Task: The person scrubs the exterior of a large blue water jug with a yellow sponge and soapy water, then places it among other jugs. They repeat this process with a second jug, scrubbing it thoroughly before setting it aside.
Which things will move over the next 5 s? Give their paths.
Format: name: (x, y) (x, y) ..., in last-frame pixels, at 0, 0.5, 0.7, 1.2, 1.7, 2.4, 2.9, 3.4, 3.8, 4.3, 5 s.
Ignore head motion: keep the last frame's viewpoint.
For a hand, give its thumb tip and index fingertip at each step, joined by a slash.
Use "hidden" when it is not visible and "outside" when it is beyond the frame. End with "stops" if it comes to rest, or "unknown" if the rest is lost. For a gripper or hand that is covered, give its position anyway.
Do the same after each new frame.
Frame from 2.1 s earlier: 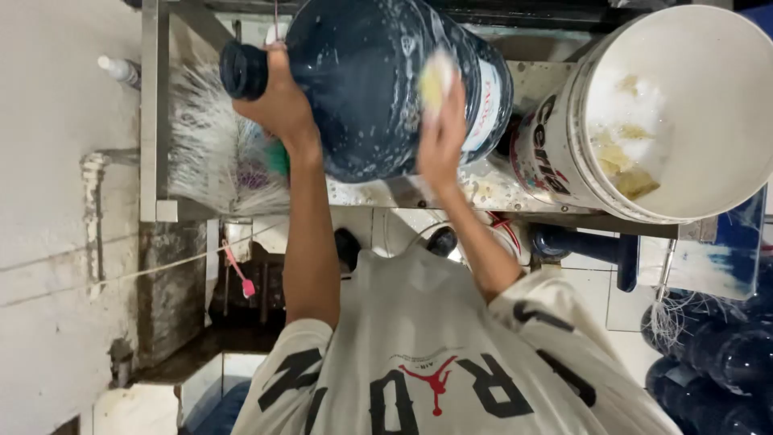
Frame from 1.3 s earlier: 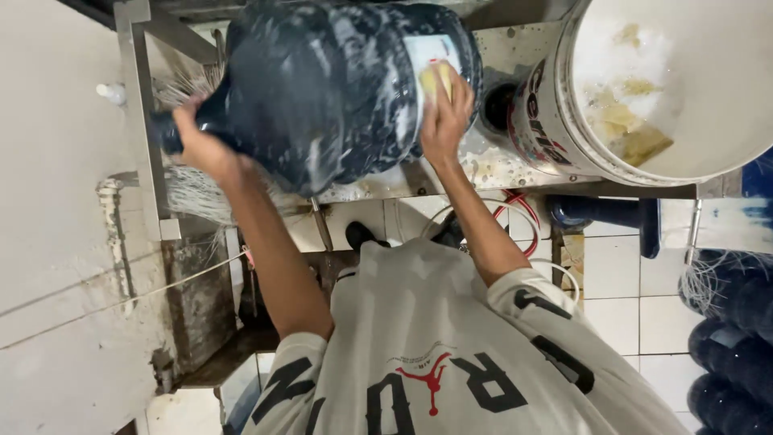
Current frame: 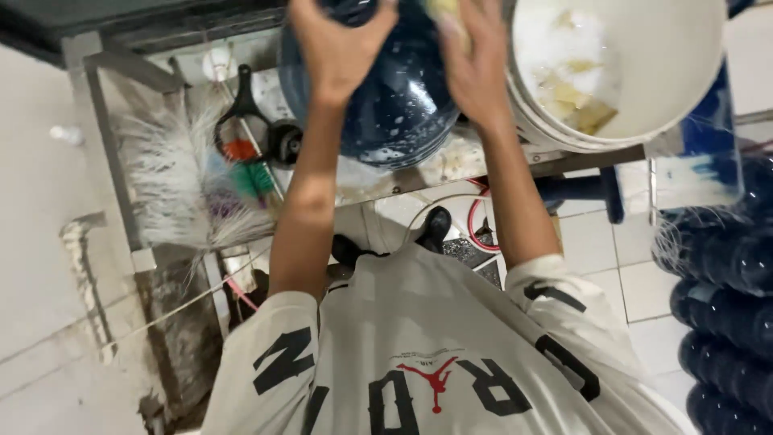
large blue water jug: (372, 82) (410, 71) (400, 71) (353, 105) (448, 211) (616, 339) (728, 326) outside outside outside outside
yellow sponge with green scouring side: (444, 14) (399, 90) (382, 117) (608, 101) hidden hidden hidden hidden hidden hidden hidden
left hand: (388, 1)/outside (430, 14)/outside (421, 28)/outside (421, 135)/(397, 104) (498, 344)/(515, 335) outside outside outside outside outside outside
right hand: (451, 26)/outside (341, 102)/(337, 86) (390, 136)/(387, 116) (605, 92)/(639, 67) (528, 336)/(483, 291) outside/(635, 404) outside outside outside outside outside

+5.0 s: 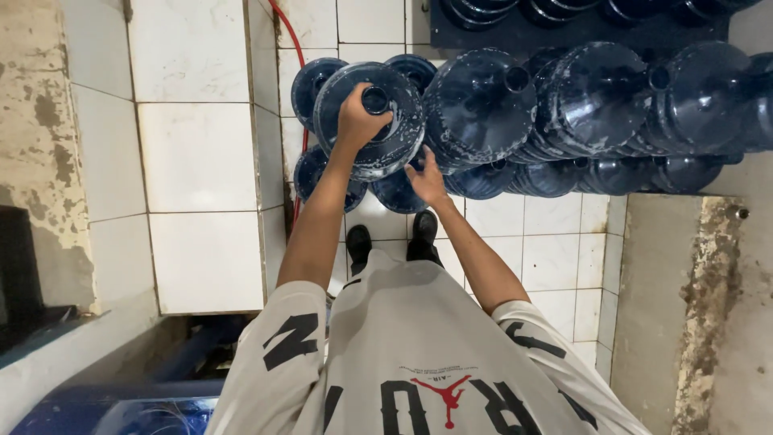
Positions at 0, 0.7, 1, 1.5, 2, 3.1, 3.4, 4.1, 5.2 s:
large blue water jug: (368, 121) (374, 106) stops
left hand: (390, 114)/(372, 85) (342, 253)/(314, 250) (394, 396)/(374, 408) outside outside outside outside outside outside
right hand: (406, 167)/(427, 145) (348, 202)/(335, 192) (371, 354)/(356, 351) outside outside outside outside outside outside

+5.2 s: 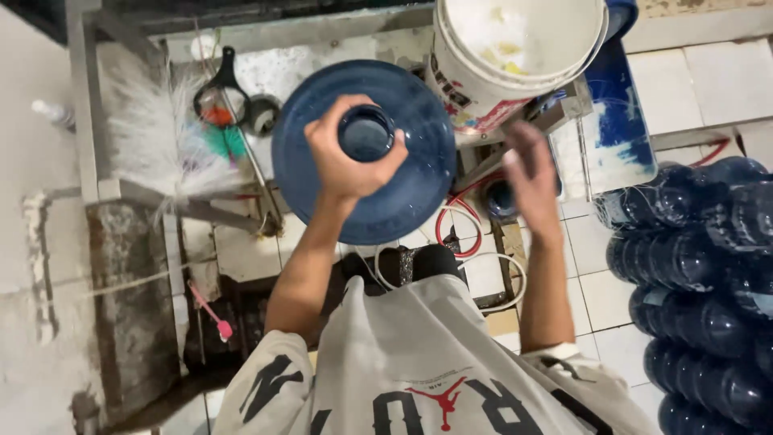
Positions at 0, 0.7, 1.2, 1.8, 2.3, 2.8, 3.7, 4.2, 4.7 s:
large blue water jug: (364, 151) outside outside outside outside (348, 12) (354, 40) (363, 41) (355, 43)
yellow sponge with green scouring side: hidden hidden hidden (509, 89) (508, 96) outside (341, 30) (310, 36) (313, 39)
left hand: (399, 130)/(377, 111) outside outside outside outside outside outside outside outside
right hand: (508, 158)/(515, 125) (500, 89)/(500, 88) (496, 90)/(497, 92) (498, 93)/(497, 101) (519, 54)/(517, 63) outside (348, 49)/(347, 9) (314, 53)/(308, 25) outside

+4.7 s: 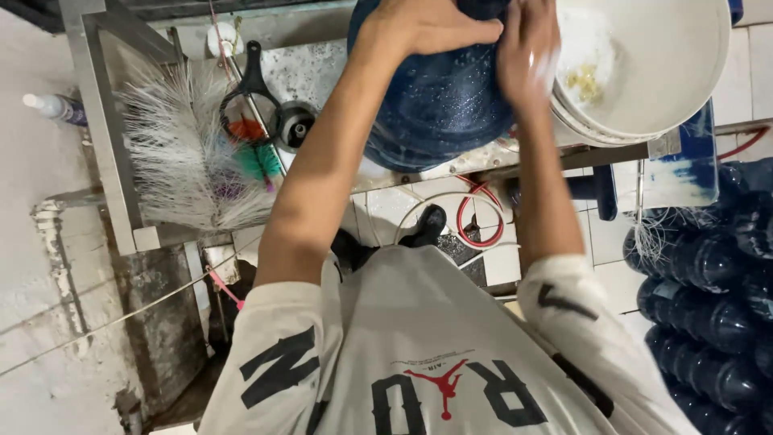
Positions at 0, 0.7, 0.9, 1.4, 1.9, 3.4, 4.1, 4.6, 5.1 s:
large blue water jug: (437, 82) (446, 60) (437, 60) (436, 54) (450, 56) (467, 39) (446, 65) (446, 71) (434, 63)
yellow sponge with green scouring side: (399, 90) (403, 93) (517, 12) outside (472, 81) (556, 18) (497, 59) (343, 49) outside
left hand: (494, 33)/(463, 5) (492, 32)/outside (492, 54)/outside (476, 68)/(404, 22) (480, 42)/(416, 3) (487, 16)/outside (500, 27)/outside (496, 34)/outside (512, 24)/outside
right hand: (512, 19)/(521, 5) (422, 118)/(421, 82) (511, 23)/outside outside (456, 103)/(466, 71) outside (478, 78)/(507, 42) (370, 105)/(365, 68) outside

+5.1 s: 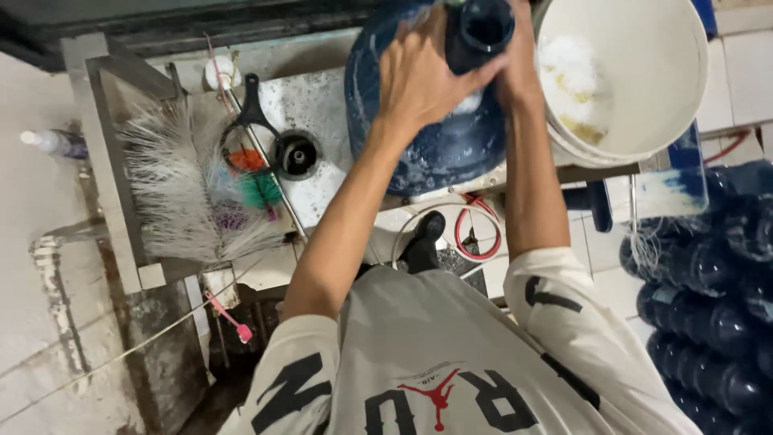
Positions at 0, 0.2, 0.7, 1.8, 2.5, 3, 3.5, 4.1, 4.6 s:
large blue water jug: (432, 99) (438, 86) (449, 82) (415, 98) (355, 140) (336, 125) (336, 121) (341, 143) (341, 145)
yellow sponge with green scouring side: (462, 25) outside (468, 106) (597, 45) (591, 6) (309, 49) (332, 40) (410, 108) (446, 120)
left hand: (506, 63)/(450, 1) (500, 68)/(438, 3) (495, 79)/(463, 40) (343, 74)/(298, 60) (216, 192)/(204, 186) (193, 148)/(188, 147) (190, 157)/(186, 152) (206, 178)/(201, 178) (203, 189)/(197, 183)
right hand: (508, 17)/outside outside (455, 132)/(473, 89) (608, 31)/(602, 30) outside (346, 63)/(332, 40) (358, 76)/(360, 45) (416, 115)/(412, 93) (447, 123)/(445, 103)

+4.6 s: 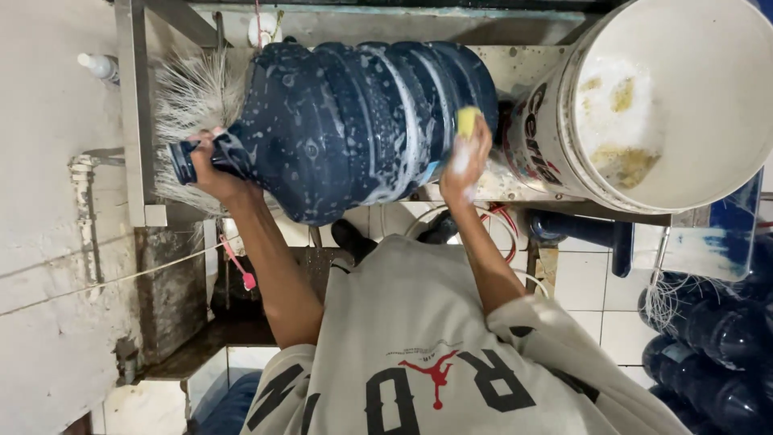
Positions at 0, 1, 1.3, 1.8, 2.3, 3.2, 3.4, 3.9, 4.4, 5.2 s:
large blue water jug: (353, 128) (351, 125) (356, 119) (357, 114) (365, 109) (358, 108) (356, 105) (352, 115) (356, 121) (349, 109)
yellow sponge with green scouring side: (466, 124) (500, 117) (498, 75) (431, 92) (356, 31) (372, 65) (427, 130) (462, 124) (500, 115) (471, 120)
left hand: (207, 144)/(202, 138) (199, 134)/(197, 133) (197, 114)/(205, 110) (208, 117)/(205, 109) (221, 108)/(217, 107) (221, 110)/(222, 106) (215, 112)/(216, 110) (202, 132)/(203, 131) (200, 136)/(203, 133) (190, 102)/(188, 100)
right hand: (466, 128)/(470, 107) (501, 122)/(490, 113) (507, 82)/(499, 90) (435, 115)/(434, 85) (375, 74)/(365, 47) (384, 97)/(381, 71) (420, 134)/(422, 113) (455, 128)/(462, 107) (502, 122)/(489, 111) (455, 130)/(456, 112)

